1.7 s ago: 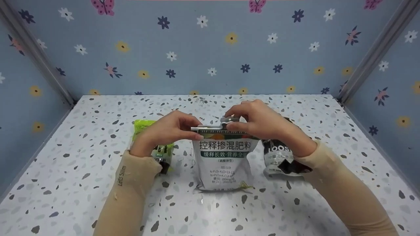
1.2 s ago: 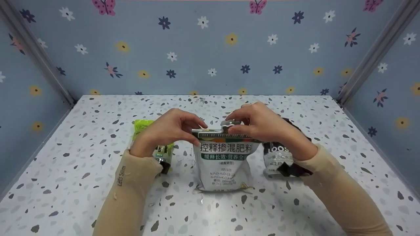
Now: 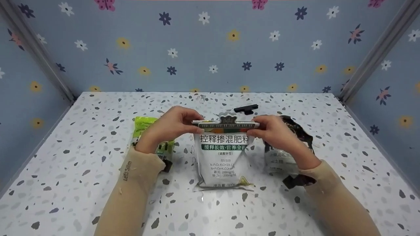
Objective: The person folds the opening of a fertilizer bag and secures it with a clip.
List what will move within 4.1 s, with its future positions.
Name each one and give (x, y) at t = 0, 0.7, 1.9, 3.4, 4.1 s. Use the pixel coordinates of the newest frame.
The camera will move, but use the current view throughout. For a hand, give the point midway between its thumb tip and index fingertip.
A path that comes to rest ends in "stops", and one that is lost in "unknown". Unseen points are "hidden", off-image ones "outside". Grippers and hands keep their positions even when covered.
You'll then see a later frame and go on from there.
white fertilizer bag: (223, 158) (221, 155) (221, 154) (206, 145) (206, 145)
metal crown clip: (227, 123) (221, 124) (220, 127) (225, 126) (225, 126)
black loose soil bag: (285, 152) (285, 152) (285, 152) (285, 152) (294, 145)
left hand: (200, 125) (194, 124) (195, 138) (199, 130) (212, 126)
right hand: (242, 130) (234, 130) (242, 150) (286, 116) (296, 128)

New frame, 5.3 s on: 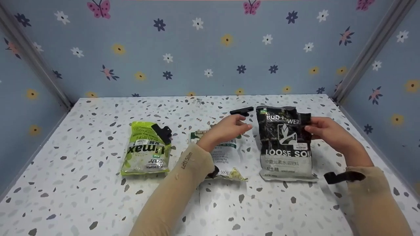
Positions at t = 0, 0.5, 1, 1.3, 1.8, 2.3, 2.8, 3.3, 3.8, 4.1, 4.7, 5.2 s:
left hand: (244, 119) (258, 109) (261, 108) (264, 107) (263, 108) (262, 110) (268, 107) (287, 103) (292, 106) (293, 106) (290, 106) (289, 101)
right hand: (298, 125) (300, 125) (300, 125) (305, 125) (308, 125) (305, 112) (291, 102) (289, 106) (291, 109) (297, 116) (307, 130) (308, 130)

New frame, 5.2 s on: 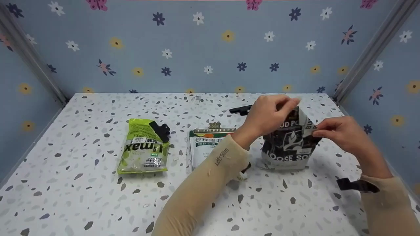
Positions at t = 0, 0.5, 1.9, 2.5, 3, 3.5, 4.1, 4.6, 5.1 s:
black bag clip: (241, 109) (241, 109) (241, 109) (257, 112) (260, 103) (269, 83) (305, 99) (315, 104) (316, 115)
left hand: (291, 100) (258, 90) (247, 119) (246, 111) (252, 97) (262, 76) (304, 88) (314, 92) (316, 105)

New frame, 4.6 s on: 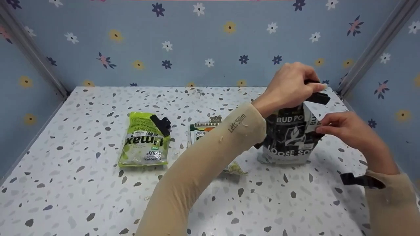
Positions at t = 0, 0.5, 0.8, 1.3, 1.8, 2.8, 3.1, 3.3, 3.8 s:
black loose soil bag: (289, 133) (290, 134) (290, 135) (293, 139) (292, 139) (288, 130) (285, 128) stops
black bag clip: (318, 96) (318, 109) (317, 119) hidden hidden (305, 111) (300, 106) (297, 105) (295, 103)
left hand: (317, 85) (319, 98) (319, 108) (321, 116) (319, 118) (283, 99) (265, 100) (264, 109) (259, 110)
right hand: (312, 127) (312, 127) (313, 128) (315, 127) (314, 128) (306, 121) (303, 116) (302, 114) (298, 111)

